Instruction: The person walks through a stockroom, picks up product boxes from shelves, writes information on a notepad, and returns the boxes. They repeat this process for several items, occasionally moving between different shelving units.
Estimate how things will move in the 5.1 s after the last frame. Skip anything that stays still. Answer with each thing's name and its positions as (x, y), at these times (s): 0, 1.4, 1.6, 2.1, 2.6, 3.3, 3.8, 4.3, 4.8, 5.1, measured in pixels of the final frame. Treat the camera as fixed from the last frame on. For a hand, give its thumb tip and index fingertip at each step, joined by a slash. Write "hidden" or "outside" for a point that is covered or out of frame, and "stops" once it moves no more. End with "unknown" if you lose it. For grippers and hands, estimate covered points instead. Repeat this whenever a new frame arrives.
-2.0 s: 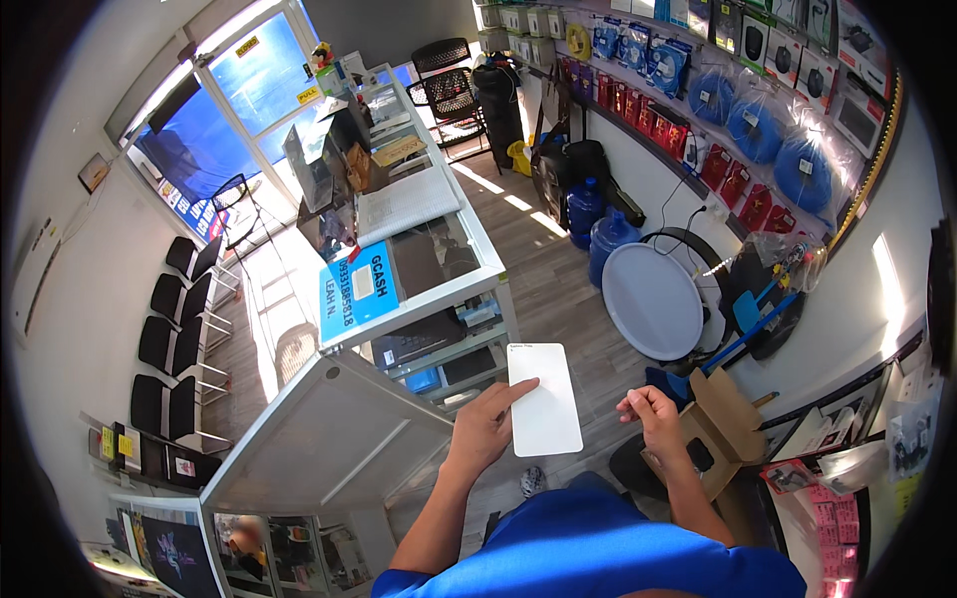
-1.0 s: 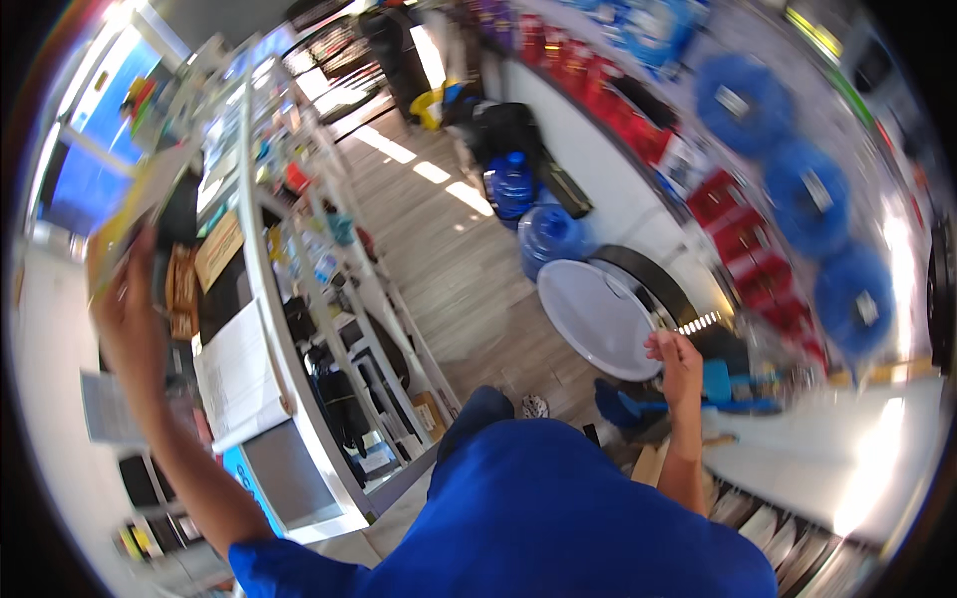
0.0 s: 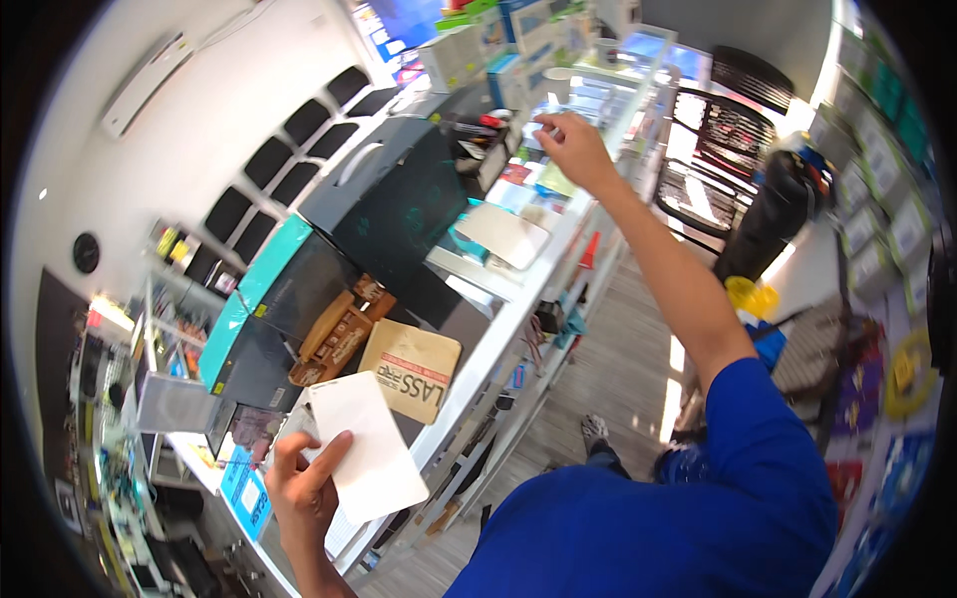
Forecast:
white rounded card: (368, 446) (383, 532) (386, 529) (382, 530) (378, 532) (379, 520) (358, 543) (383, 571) outside outside
white and blue correction tape: (547, 132) (303, 497) (310, 503) (314, 503) (317, 504) (318, 417) (574, 107) hidden hidden hidden
left hand: (324, 466)/(342, 441) (389, 556)/(369, 533) (393, 552)/(370, 529) (394, 551)/(369, 529) (392, 551)/(364, 530) (387, 550)/(367, 527) (364, 562)/(349, 548) (392, 587)/(371, 584) outside outside
right hand: (534, 140)/(534, 121) (296, 518)/(311, 498) (305, 523)/(315, 503) (311, 521)/(319, 504) (315, 525)/(322, 504) (297, 401)/(310, 408) (570, 89)/(562, 101) (533, 61)/(529, 55) (364, 550)/(361, 551) outside

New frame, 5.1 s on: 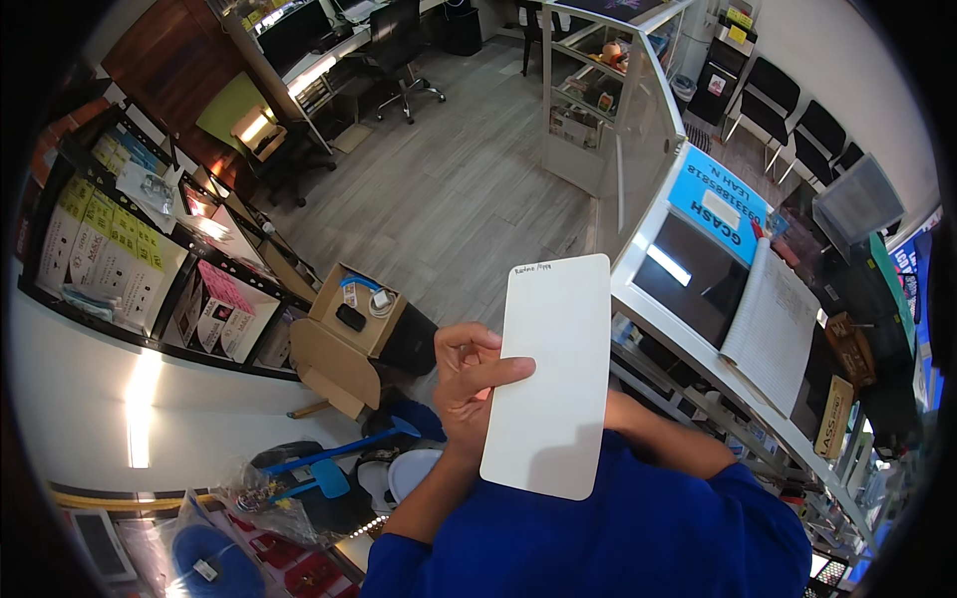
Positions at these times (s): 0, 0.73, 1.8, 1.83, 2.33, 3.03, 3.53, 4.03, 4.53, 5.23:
white rounded card: (549, 375) (419, 144) (263, 146) (260, 144) (218, 113) (170, 154) (174, 165) (178, 162) stops
clear ballpoint pen: hidden (562, 239) (362, 95) (358, 94) (288, 74) (212, 125) (159, 147) (149, 172) stops
left hand: (541, 379)/(531, 362) (410, 156)/(409, 138) (261, 154)/(255, 146) (258, 152)/(253, 145) (214, 125)/(212, 115) (172, 160)/(168, 155) (179, 165)/(174, 165) stops
right hand: (532, 401)/(509, 370) (549, 216)/(540, 225) (348, 97)/(352, 107) (344, 97)/(348, 107) (277, 80)/(278, 92) (200, 134)/(203, 143) (150, 155)/(154, 161) (154, 173)/(158, 175) stops

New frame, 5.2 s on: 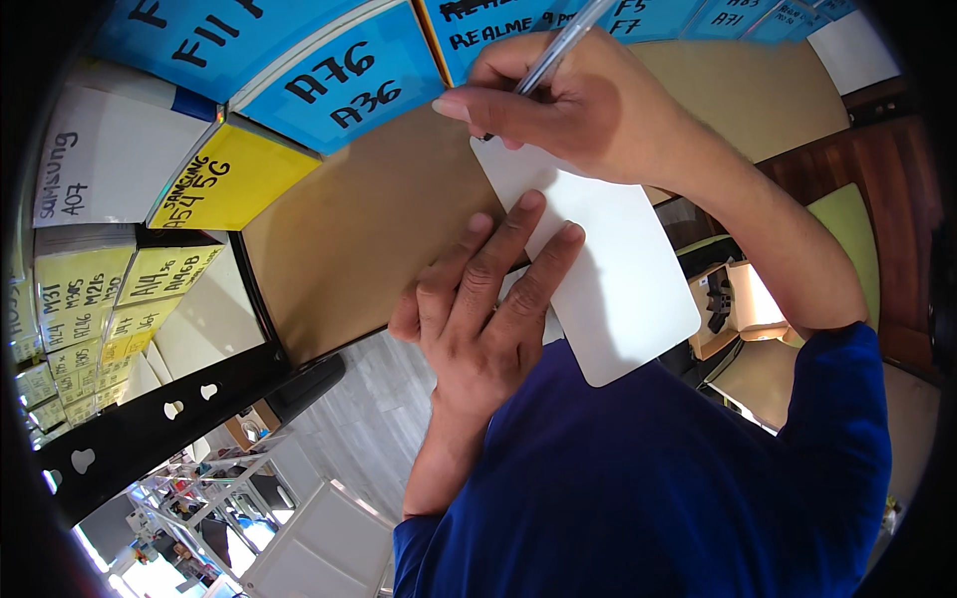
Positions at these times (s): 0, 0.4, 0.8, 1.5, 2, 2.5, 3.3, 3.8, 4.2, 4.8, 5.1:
clear ballpoint pen: (553, 57) (568, 52) (595, 33) (570, 41) (566, 49) (582, 41) (575, 54) (558, 56) (551, 61) stops
right hand: (450, 113)/(484, 122) (455, 96)/(492, 119) (463, 67)/(483, 98) (446, 115)/(495, 120) (445, 110)/(477, 120) (450, 103)/(494, 122) (449, 117)/(485, 125) (449, 117)/(477, 125) (447, 124)/(476, 123) (454, 131)/(476, 135) (461, 123)/(479, 131)

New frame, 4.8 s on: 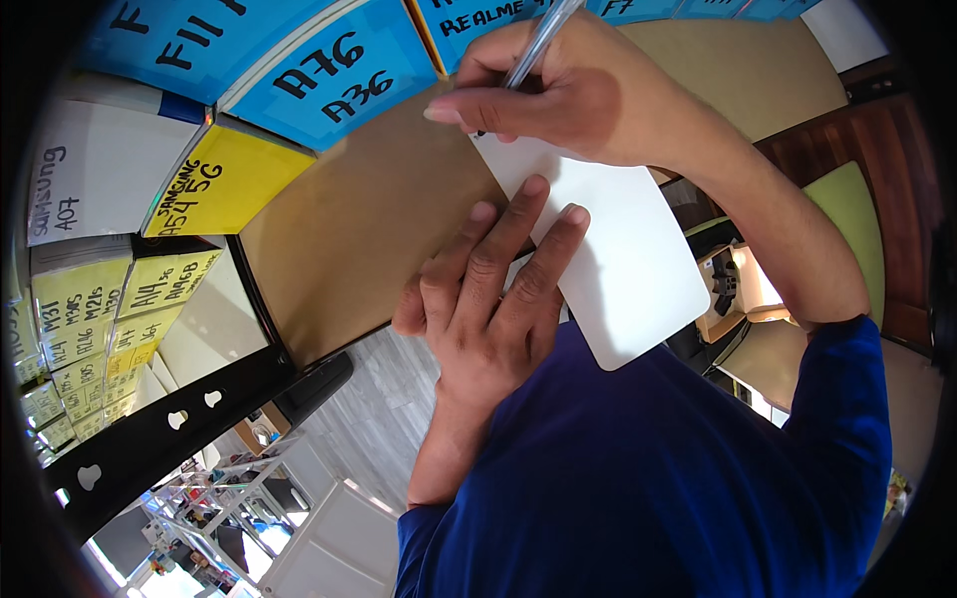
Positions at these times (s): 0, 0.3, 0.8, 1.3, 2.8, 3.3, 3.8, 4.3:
right hand: (448, 120)/(471, 124) (455, 111)/(473, 119) (459, 108)/(477, 116) (467, 96)/(490, 107) (466, 78)/(531, 106) (467, 84)/(528, 106) (485, 86)/(552, 108) (486, 77)/(550, 99)

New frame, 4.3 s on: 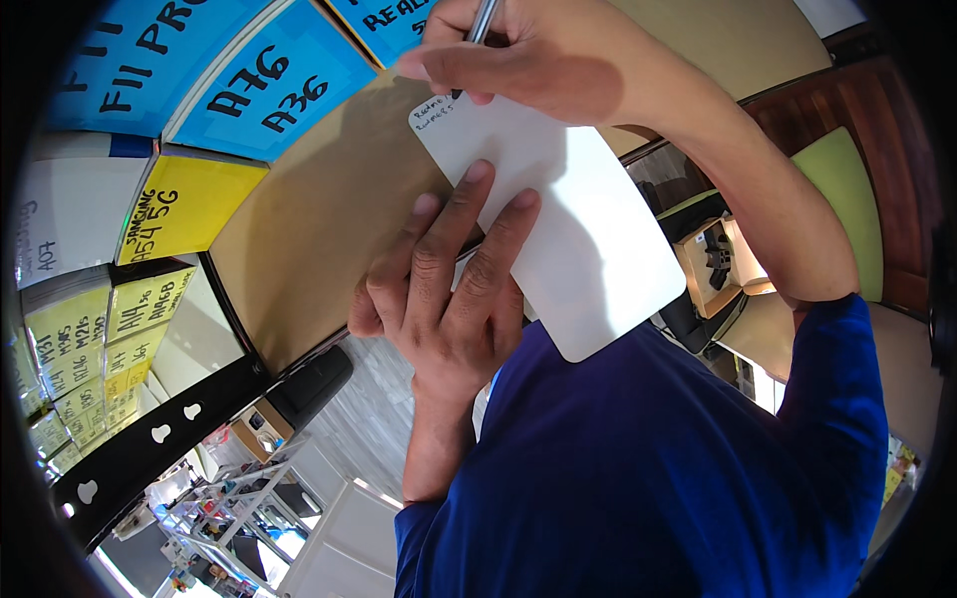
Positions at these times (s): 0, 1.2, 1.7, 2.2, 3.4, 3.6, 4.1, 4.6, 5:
white rounded card: (553, 224) (650, 149) (681, 125) stops
clear ballpoint pen: (486, 18) (738, 135) (746, 128) (749, 111) outside hidden hidden hidden hidden
blue box labeled F11 Pro: (132, 63) (132, 63) (132, 63) (132, 63) (132, 63) (132, 63) (132, 63) (152, 23) (130, 31)
left hand: (485, 266)/(514, 204) (567, 198)/(611, 141) unknown
right hand: (420, 66)/(493, 80) (653, 72)/(625, 52) (679, 97)/(661, 65) (682, 72)/(658, 44) unknown

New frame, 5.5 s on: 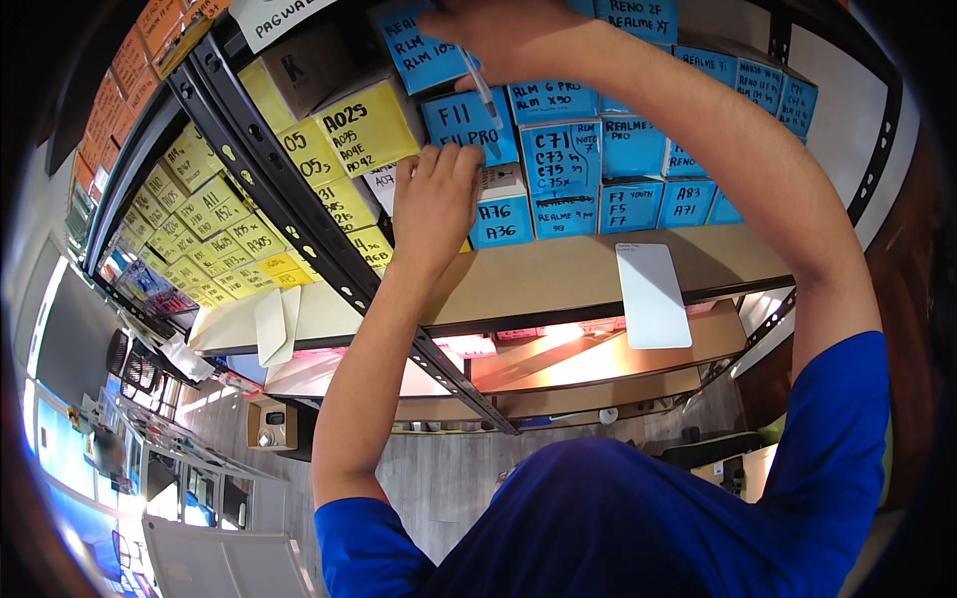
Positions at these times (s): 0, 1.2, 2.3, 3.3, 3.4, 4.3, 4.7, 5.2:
clear ballpoint pen: (478, 82) (494, 124) (716, 219) (801, 422) (802, 422) (742, 391) (778, 411) (781, 404)
blue box labeled Realme 10 5G: (429, 43) (434, 18) (466, 96) (466, 96) (466, 96) (466, 96) (466, 96) hidden
blue box labeled F11 Pro: (468, 127) (462, 108) (491, 160) (552, 145) stops
left hand: (474, 175)/(473, 159) (495, 237)/(494, 173) (499, 228)/(465, 154) (685, 107)/(714, 71) (677, 97)/(707, 62) (621, 78)/outside (591, 37)/outside (610, 40)/outside
right hand: (461, 78)/(440, 23) (497, 131)/(448, 76) (675, 191)/(689, 186) (810, 367)/(788, 375) (811, 368)/(790, 375) (723, 348)/(719, 341) (770, 354)/(764, 349) (772, 347)/(764, 346)

